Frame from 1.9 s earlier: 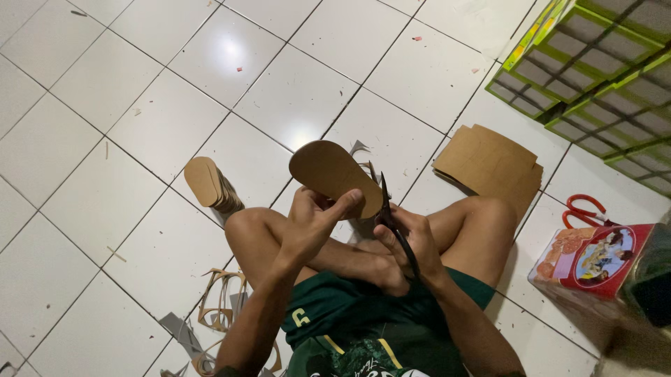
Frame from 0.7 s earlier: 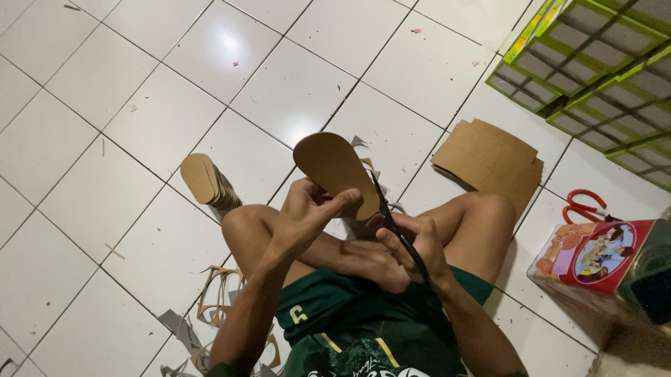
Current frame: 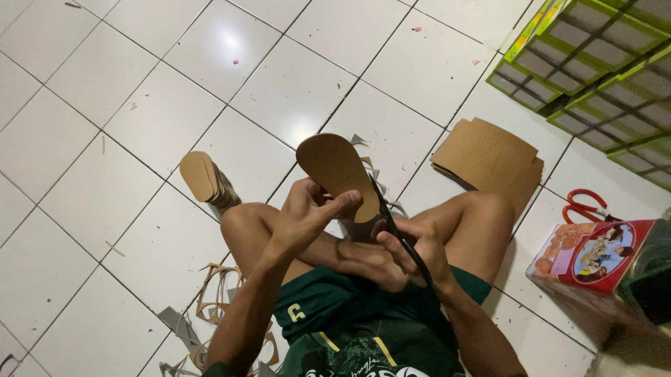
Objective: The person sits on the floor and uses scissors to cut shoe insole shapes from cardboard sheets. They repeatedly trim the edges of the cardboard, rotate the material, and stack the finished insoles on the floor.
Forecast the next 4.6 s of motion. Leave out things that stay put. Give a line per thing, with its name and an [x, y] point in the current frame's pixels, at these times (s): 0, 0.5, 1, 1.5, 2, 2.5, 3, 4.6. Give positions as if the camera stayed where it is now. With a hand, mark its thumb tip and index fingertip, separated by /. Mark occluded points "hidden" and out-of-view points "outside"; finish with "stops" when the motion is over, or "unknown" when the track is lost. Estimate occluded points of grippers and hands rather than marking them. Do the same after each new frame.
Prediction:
black scissors: [390, 222] [389, 223] [390, 212] [414, 208] [407, 214] [403, 210] [393, 182] [355, 207]
cardboard insole: [338, 176] [338, 177] [337, 177] [329, 181] [352, 231] [333, 210] [347, 179] [311, 214]
left hand: [355, 196]/[356, 188] [354, 197]/[355, 190] [353, 195]/[354, 190] [334, 187]/[335, 179] [365, 224]/[362, 224] [357, 210]/[358, 196] [396, 235]/[407, 236] unknown
right hand: [379, 234]/[377, 239] [378, 237]/[378, 240] [380, 223]/[384, 235] [400, 213]/[391, 211] [375, 228]/[377, 210] [381, 213]/[378, 201] [369, 195]/[371, 177] [332, 222]/[333, 204]

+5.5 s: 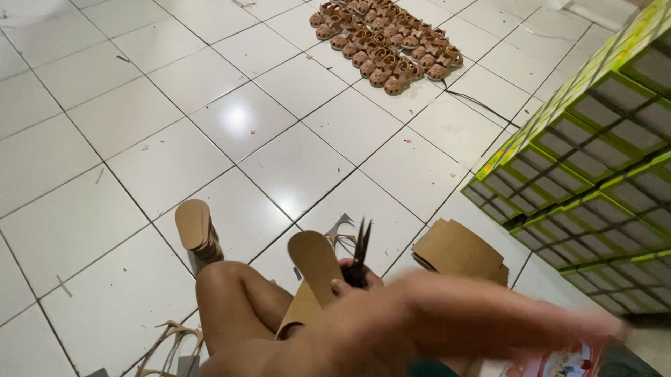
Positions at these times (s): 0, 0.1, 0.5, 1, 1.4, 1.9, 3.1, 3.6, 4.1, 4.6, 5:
black scissors: [358, 262] [369, 290] [398, 276] [372, 268] [378, 274] [368, 267] [373, 292] [358, 300] [359, 304] [378, 287] [352, 302]
cardboard insole: [317, 266] [327, 264] [367, 258] [339, 249] [316, 241] [340, 261] [316, 305] [330, 309] [320, 308] [307, 239] [280, 252]
left hand: outside/[500, 330] [371, 267]/[384, 229] [228, 277]/[200, 280] [233, 270]/[223, 255] [312, 249]/[310, 243] [345, 280]/[335, 245] [322, 272]/[323, 262] [325, 275]/[330, 271] [326, 278]/[327, 274] [285, 252]/[277, 244] [275, 264]/[273, 255]
right hand: [330, 288]/[331, 274] [347, 278]/[348, 265] [412, 267]/[421, 256] [351, 268]/[354, 254] [362, 270]/[360, 257] [349, 274]/[356, 249] [351, 309]/[366, 281] [351, 317]/[359, 287] [351, 323]/[360, 299] [382, 284]/[380, 295] [334, 307]/[339, 307]

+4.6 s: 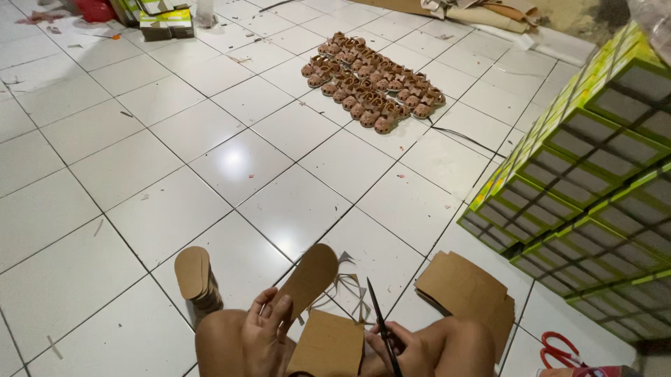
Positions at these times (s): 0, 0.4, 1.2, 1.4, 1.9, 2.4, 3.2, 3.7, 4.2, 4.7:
black scissors: [383, 327] [357, 346] [339, 347] [355, 341] [376, 329] [397, 321] [390, 334] [375, 340] [347, 344] [354, 351]
cardboard insole: [308, 281] [281, 296] [194, 272] stops
cardboard sheet with cut-out: [328, 346] [328, 346] [328, 346] [328, 346] [328, 346] [350, 297] [352, 277] [317, 258] [326, 259] [336, 274]
left hand: [286, 296]/[278, 288] [276, 309]/[274, 300] [220, 268]/[156, 268] [221, 292]/[178, 301] [287, 340]/[265, 318] [327, 293]/[335, 270] [329, 302]/[319, 279] [301, 285]/[289, 262] [306, 280]/[298, 261] [317, 295]/[310, 273]
right hand: [386, 323]/[385, 336] [339, 352]/[344, 352] [325, 353]/[328, 354] [340, 346]/[343, 348] [358, 333]/[360, 325] [377, 315]/[387, 305] [379, 310]/[386, 301] [364, 344]/[367, 326] [336, 345]/[333, 335] [342, 353]/[341, 336]

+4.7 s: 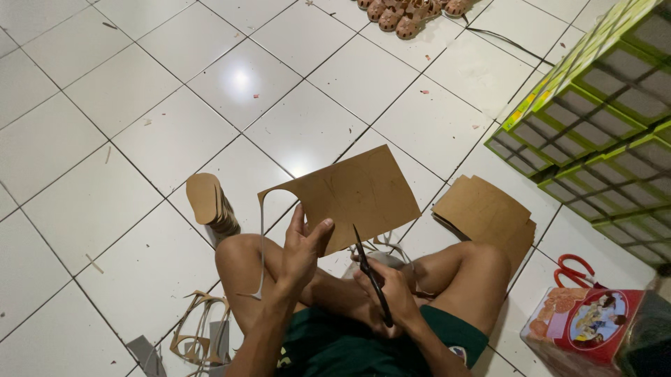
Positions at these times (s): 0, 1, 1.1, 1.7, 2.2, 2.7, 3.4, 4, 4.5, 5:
cardboard sheet with cut-out: [349, 199] [356, 205] [355, 204] [360, 210] [362, 219] [360, 222] [365, 231] stops
left hand: [330, 220]/[322, 198] [336, 224]/[329, 201] [337, 224]/[330, 201] [334, 223]/[332, 206] [338, 231]/[333, 216] [337, 215]/[334, 205] [341, 227]/[339, 217] stops
right hand: [356, 273]/[355, 257] [360, 274]/[361, 272] [361, 275]/[363, 277] [364, 275]/[363, 252] [363, 274]/[362, 270] stops

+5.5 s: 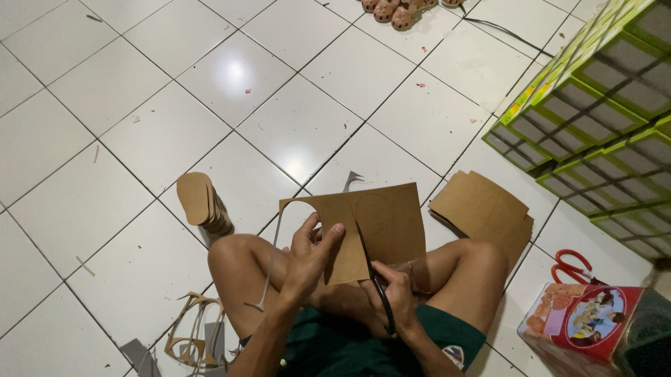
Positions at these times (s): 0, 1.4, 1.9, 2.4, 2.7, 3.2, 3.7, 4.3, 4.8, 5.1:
black scissors: [372, 274] [378, 279] [378, 277] [380, 270] [380, 270] [378, 270] [378, 270] [380, 261] [371, 252] [373, 248]
cardboard sheet with cut-out: [365, 229] [365, 254] [364, 257] [361, 267] [359, 268] [353, 269] [348, 268] [338, 238] [326, 235] [329, 241]
left hand: [340, 226]/[341, 217] [346, 238]/[343, 235] [349, 240]/[343, 242] [357, 250]/[355, 243] [357, 252]/[351, 218] [355, 250]/[340, 210] [357, 246]/[347, 204] [323, 243]/[340, 202] [341, 235]/[355, 227] [347, 237]/[356, 227]
right hand: [362, 278]/[362, 274] [356, 284]/[360, 265] [363, 277]/[361, 268] [367, 274]/[363, 266] [369, 276]/[367, 271] [368, 276]/[368, 276] [370, 276]/[371, 276] [366, 261]/[367, 265] [361, 258]/[360, 257] [360, 252]/[362, 256]

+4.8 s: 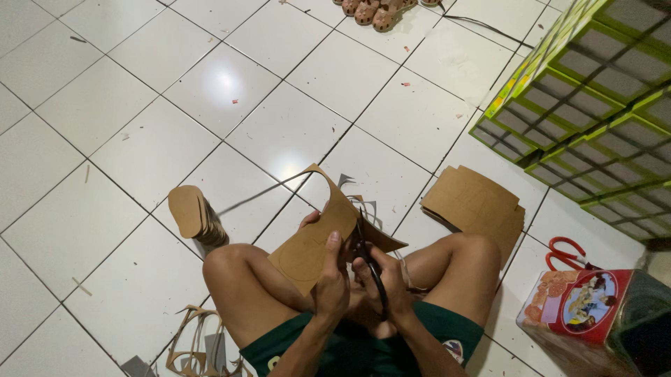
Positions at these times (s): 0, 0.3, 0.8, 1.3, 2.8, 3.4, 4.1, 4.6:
cardboard sheet with cut-out: [320, 239] [322, 245] [321, 249] [318, 244] [312, 237] [310, 228] [311, 224] [310, 219]
left hand: [334, 238]/[347, 230] [340, 240]/[348, 229] [342, 245]/[328, 220] [340, 245]/[330, 218] [339, 240]/[343, 226] [336, 235]/[338, 224] [337, 237]/[345, 238] [337, 236]/[341, 235]

